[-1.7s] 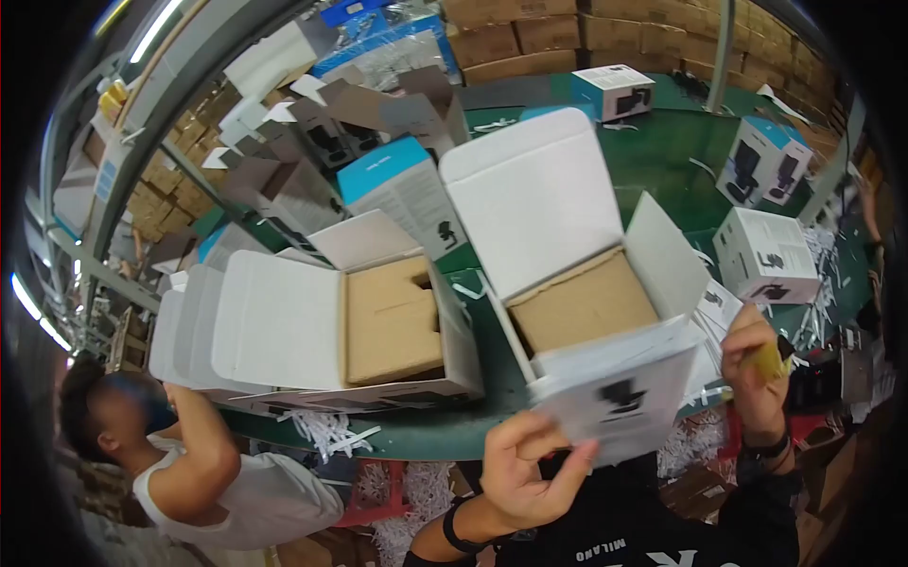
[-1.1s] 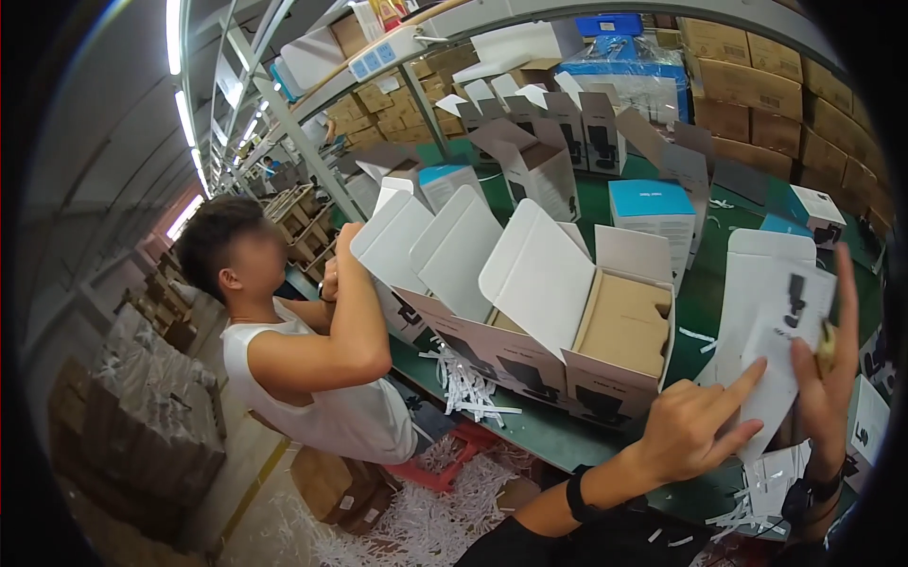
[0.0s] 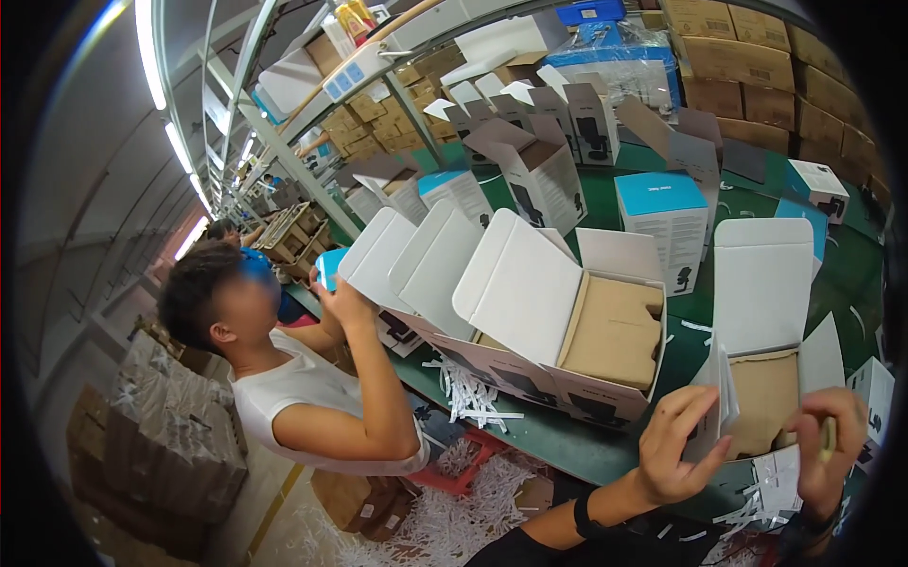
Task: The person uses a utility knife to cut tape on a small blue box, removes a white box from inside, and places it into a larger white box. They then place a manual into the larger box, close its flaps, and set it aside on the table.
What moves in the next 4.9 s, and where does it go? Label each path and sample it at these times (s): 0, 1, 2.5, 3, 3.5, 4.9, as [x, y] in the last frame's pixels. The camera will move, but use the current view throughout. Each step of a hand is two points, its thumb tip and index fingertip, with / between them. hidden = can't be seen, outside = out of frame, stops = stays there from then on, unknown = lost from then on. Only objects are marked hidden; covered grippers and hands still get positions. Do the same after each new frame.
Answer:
yellow utility knife: [827, 437] hidden [828, 395] [816, 397] [803, 398] [825, 390]
white product box with blue lid: [766, 397] [767, 395] [750, 386] [748, 389] hidden hidden
left hand: [723, 431]/[703, 385] [701, 455]/[671, 399] [747, 461]/[759, 406] [743, 466]/[756, 414] unknown
right hand: [791, 435]/[793, 426] [847, 422]/[862, 386] [817, 412]/[823, 382] [802, 417]/[809, 384] [784, 420]/[792, 382] [817, 399]/[826, 387]

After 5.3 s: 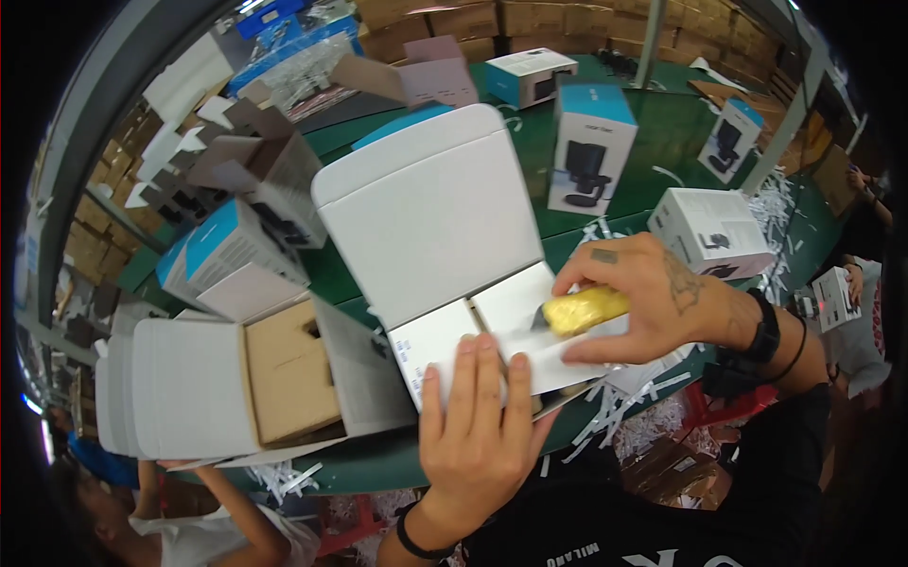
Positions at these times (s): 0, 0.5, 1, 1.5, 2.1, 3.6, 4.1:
yellow utility knife: [582, 310] [761, 318] [488, 330] [463, 350] [427, 380] [692, 330] [658, 376]
white product box with blue lid: [482, 337] [513, 338] [496, 347] [491, 353] [492, 348] [514, 375] [540, 361]
left hand: [545, 407]/[515, 359] [577, 396]/[535, 348] [563, 402]/[537, 361] [562, 402]/[545, 378] [561, 395]/[547, 373] [553, 407]/[559, 366] [573, 394]/[565, 348]
right hand: [572, 335]/[575, 298] [775, 360]/[758, 321] [499, 348]/[480, 314] [477, 370]/[462, 343] [441, 396]/[430, 369] [685, 362]/[683, 314] [640, 401]/[648, 366]

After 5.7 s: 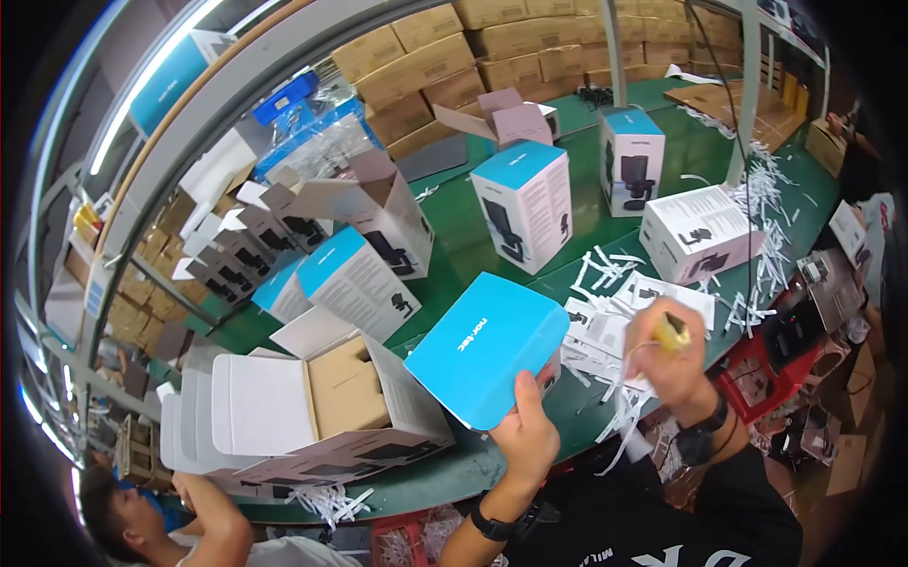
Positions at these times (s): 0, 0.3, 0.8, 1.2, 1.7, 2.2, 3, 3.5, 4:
yellow utility knife: [671, 333] [591, 314] [569, 324] [576, 345] [578, 351] [575, 374] [592, 340] [602, 341] [590, 353]
left hand: [519, 373]/[514, 349] [488, 386]/[497, 364] [489, 393]/[509, 382] [487, 426]/[411, 391] [482, 415]/[446, 386] [491, 410]/[450, 399] [514, 410]/[458, 398] [513, 392]/[465, 379] [508, 411]/[466, 399]
right hand: [604, 358]/[613, 340] [568, 355]/[560, 303] [554, 383]/[529, 320] [544, 370]/[539, 329] [545, 386]/[538, 345] [537, 377]/[534, 351] [548, 380]/[546, 339] [550, 377]/[562, 342] [554, 381]/[556, 343]

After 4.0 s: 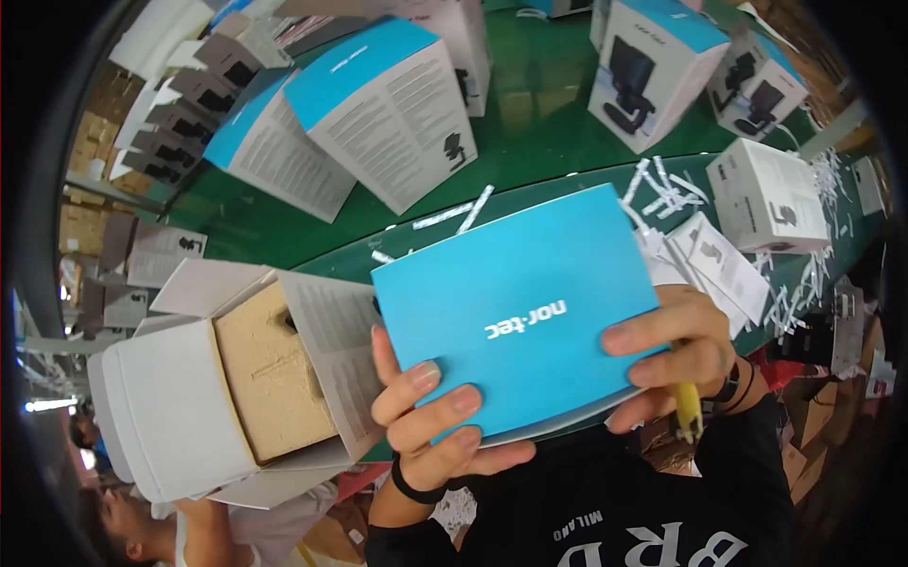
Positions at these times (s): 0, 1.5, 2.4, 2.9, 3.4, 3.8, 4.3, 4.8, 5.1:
yellow utility knife: [688, 408] hidden outside outside outside [664, 128] [739, 431] [669, 541] [711, 358]
white product box with blue lid: [522, 315] [617, 52] [673, 54] stops
white product box with blue lid: [461, 57] [461, 57] [461, 57] [467, 31] [466, 135] [419, 307] [383, 334] [373, 358] [373, 358]
white product box with blue lid: hidden outside outside outside [594, 48] [563, 160] [549, 349] [539, 415] [635, 235]
left hand: [531, 445]/[471, 444] [667, 66]/[576, 31] [487, 106]/[458, 93] [527, 50]/[423, 18] [538, 210]/[372, 196] [510, 369]/[381, 427] [495, 374]/[403, 449] [606, 377]/[533, 372] [604, 395]/[564, 396]
right hand: [612, 414]/[645, 376] outside outside outside outside [592, 141]/[623, 96] [637, 374]/[675, 403] [617, 531]/[631, 514] [716, 239]/[722, 221]

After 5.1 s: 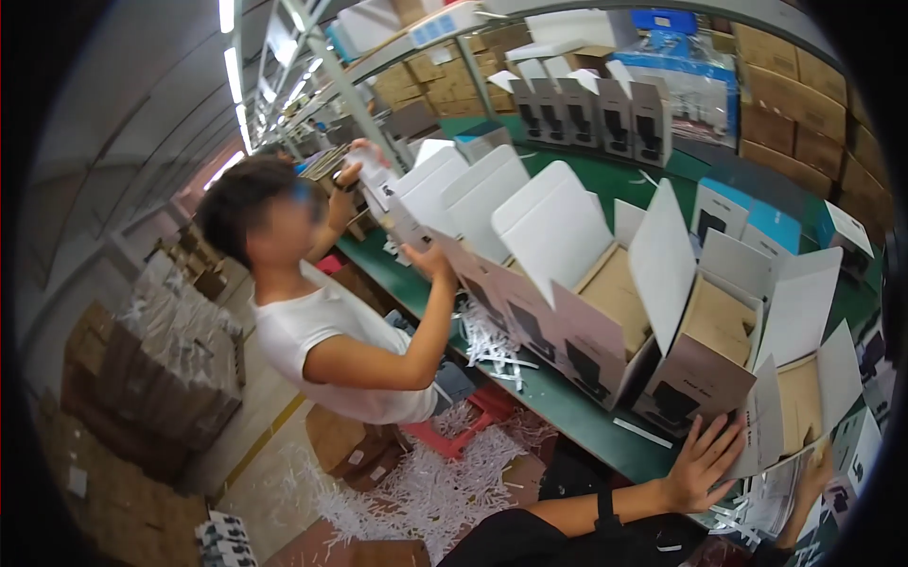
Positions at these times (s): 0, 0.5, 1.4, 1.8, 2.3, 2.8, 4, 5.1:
yellow utility knife: [793, 481] [813, 451] hidden [856, 322] hidden [838, 463] [825, 471] [795, 425]
white product box with blue lid: [792, 408] [793, 408] [793, 424] [796, 447] [799, 426] [789, 426] [793, 426] [777, 440]
left hand: [727, 480]/[739, 435] [779, 432]/[793, 386] [745, 454]/[744, 381] [743, 464]/[755, 393] [759, 450]/[769, 374] [763, 486]/[799, 439] [762, 496]/[805, 440] [773, 498]/[786, 479]
right hand: [817, 457]/[826, 451] [797, 453]/[807, 441] unknown

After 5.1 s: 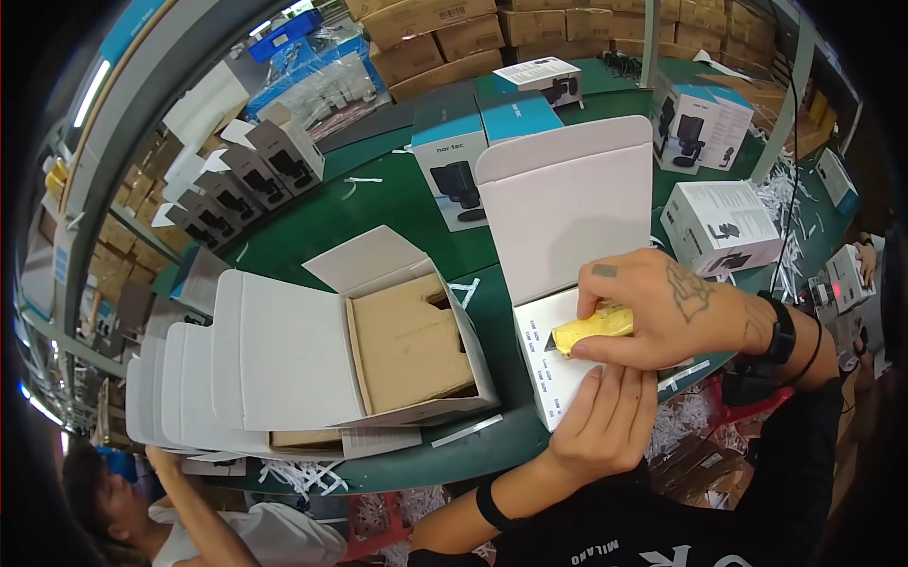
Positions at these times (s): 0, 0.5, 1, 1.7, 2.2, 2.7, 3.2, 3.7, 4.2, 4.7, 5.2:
yellow utility knife: [592, 329] [595, 325] [569, 322] hidden hidden [689, 316] [707, 314] [685, 295] [668, 329] [665, 311] [731, 281]
white product box with blue lid: [589, 347] [569, 350] [569, 343] [590, 328] [583, 334] [606, 331] [608, 324] [570, 305] [572, 299] [584, 297] [585, 315]
white tape backing strip: hidden hidden hidden hidden hidden [616, 354] [616, 354] [616, 354] [616, 354] [625, 337] hidden
left hand: [642, 396]/[639, 367] [646, 398]/[640, 365] [660, 395]/[649, 358] [663, 382]/[648, 355] [658, 374]/[644, 350] [652, 391]/[654, 361] [617, 402]/[609, 383] [596, 358]/[585, 338] [599, 347]/[592, 324] [627, 351]/[627, 343] [620, 379]/[619, 375]
right hand: [580, 353]/[590, 316] [591, 347]/[599, 318] [588, 341]/[577, 311] [708, 296]/[691, 253] [669, 168]/[652, 149] [688, 367]/[674, 306] [705, 364]/[676, 298] [687, 298]/[686, 283] [668, 333]/[670, 326] [635, 329]/[644, 288] [722, 316]/[703, 252]

